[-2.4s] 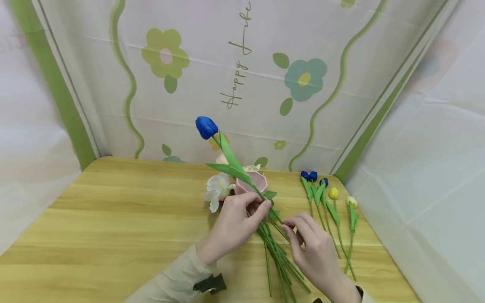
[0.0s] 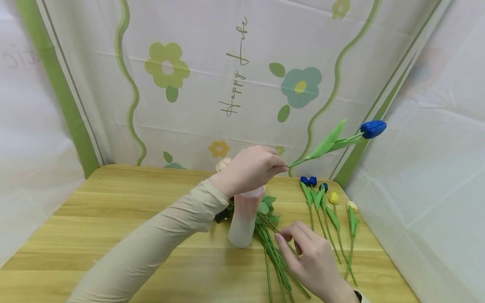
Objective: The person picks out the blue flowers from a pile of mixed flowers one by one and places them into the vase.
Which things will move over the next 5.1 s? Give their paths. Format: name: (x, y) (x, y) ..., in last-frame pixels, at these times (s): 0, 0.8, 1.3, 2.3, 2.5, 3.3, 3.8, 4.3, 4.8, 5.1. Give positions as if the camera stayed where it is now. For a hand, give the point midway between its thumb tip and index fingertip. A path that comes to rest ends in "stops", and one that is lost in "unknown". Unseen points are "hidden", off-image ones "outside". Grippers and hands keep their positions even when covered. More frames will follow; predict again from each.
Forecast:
blue tulip: (318, 154) (331, 163) (320, 190) (300, 166) (292, 161) (243, 146) (241, 161) (242, 173) stops
left hand: (286, 172) (290, 181) (277, 192) (269, 185) (265, 183) (245, 180) (248, 194) stops

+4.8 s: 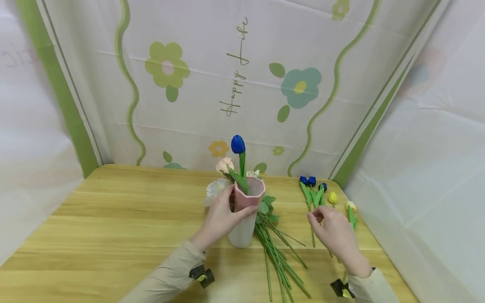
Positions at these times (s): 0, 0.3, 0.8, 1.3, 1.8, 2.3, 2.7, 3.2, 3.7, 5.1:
blue tulip: (322, 200) (322, 200) (322, 200) (322, 200) (322, 206) (328, 198) (324, 184) (315, 172) (307, 161) (250, 185)
left hand: (249, 196) (248, 197) (242, 203) (230, 212) (239, 211) (241, 207) (240, 209) (237, 211) (249, 214) (262, 216)
right hand: (311, 219) (328, 226) (334, 228) (332, 230) (332, 228) (339, 225) (332, 215) (323, 211) (314, 210) (277, 228)

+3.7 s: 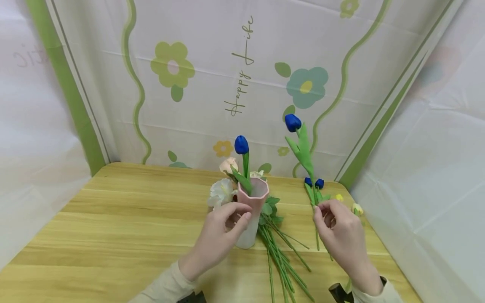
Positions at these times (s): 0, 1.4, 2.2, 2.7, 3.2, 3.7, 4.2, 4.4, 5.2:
blue tulip: (308, 167) (240, 189) (191, 175) (179, 179) (182, 181) (186, 179) (191, 173) (193, 171) (227, 162)
left hand: (252, 216) (265, 218) (234, 189) (222, 183) (223, 188) (226, 188) (228, 188) (229, 186) (245, 192)
right hand: (319, 213) (279, 231) (302, 222) (301, 220) (300, 220) (297, 219) (293, 219) (290, 221) (293, 234)

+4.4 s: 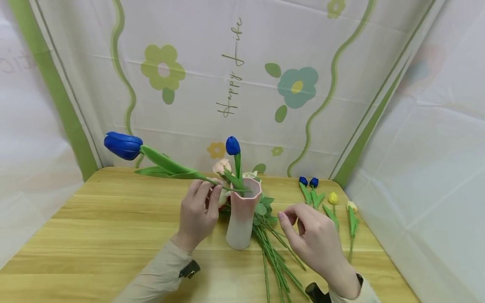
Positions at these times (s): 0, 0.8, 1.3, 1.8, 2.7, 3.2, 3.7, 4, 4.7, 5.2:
blue tulip: (183, 173) (218, 163) (247, 163) (252, 160) (249, 171) stops
left hand: (220, 187) (237, 193) (247, 197) (250, 198) (238, 201) (233, 201) (230, 202) (229, 203) (237, 204) (238, 204)
right hand: (281, 220) (286, 233) (287, 234) (288, 233) (303, 230) (330, 220) (330, 224) (325, 227) (324, 228) (321, 228)

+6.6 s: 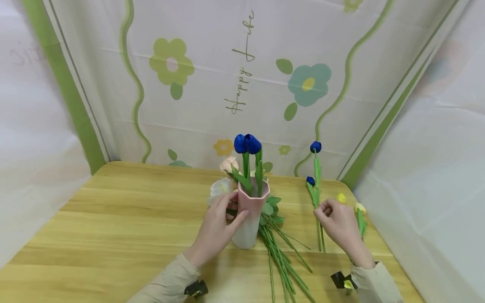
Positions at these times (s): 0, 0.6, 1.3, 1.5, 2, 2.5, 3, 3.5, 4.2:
blue tulip: (318, 183) (310, 175) (290, 182) (278, 188) (261, 193) (256, 194) (250, 193) (225, 179) (194, 168)
left hand: (245, 204) (236, 199) (261, 223) (270, 227) (273, 231) (273, 232) (266, 226) (248, 206) (221, 188)
right hand: (323, 214) (316, 216) (303, 233) (295, 240) (284, 249) (281, 250) (280, 247) (299, 247) (299, 251)

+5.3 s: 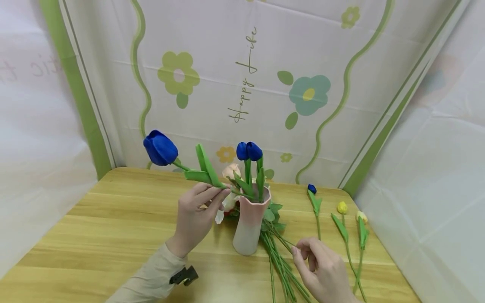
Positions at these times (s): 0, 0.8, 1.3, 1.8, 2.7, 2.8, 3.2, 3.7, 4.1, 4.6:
blue tulip: (208, 177) (245, 169) (252, 171) (251, 170) (251, 181) stops
left hand: (228, 195) (247, 196) (254, 198) (255, 199) (246, 205) (245, 206) (244, 212) (247, 212) stops
right hand: (295, 253) (295, 253) (294, 254) (294, 254) (296, 254) (299, 249) (314, 238) (323, 234) stops

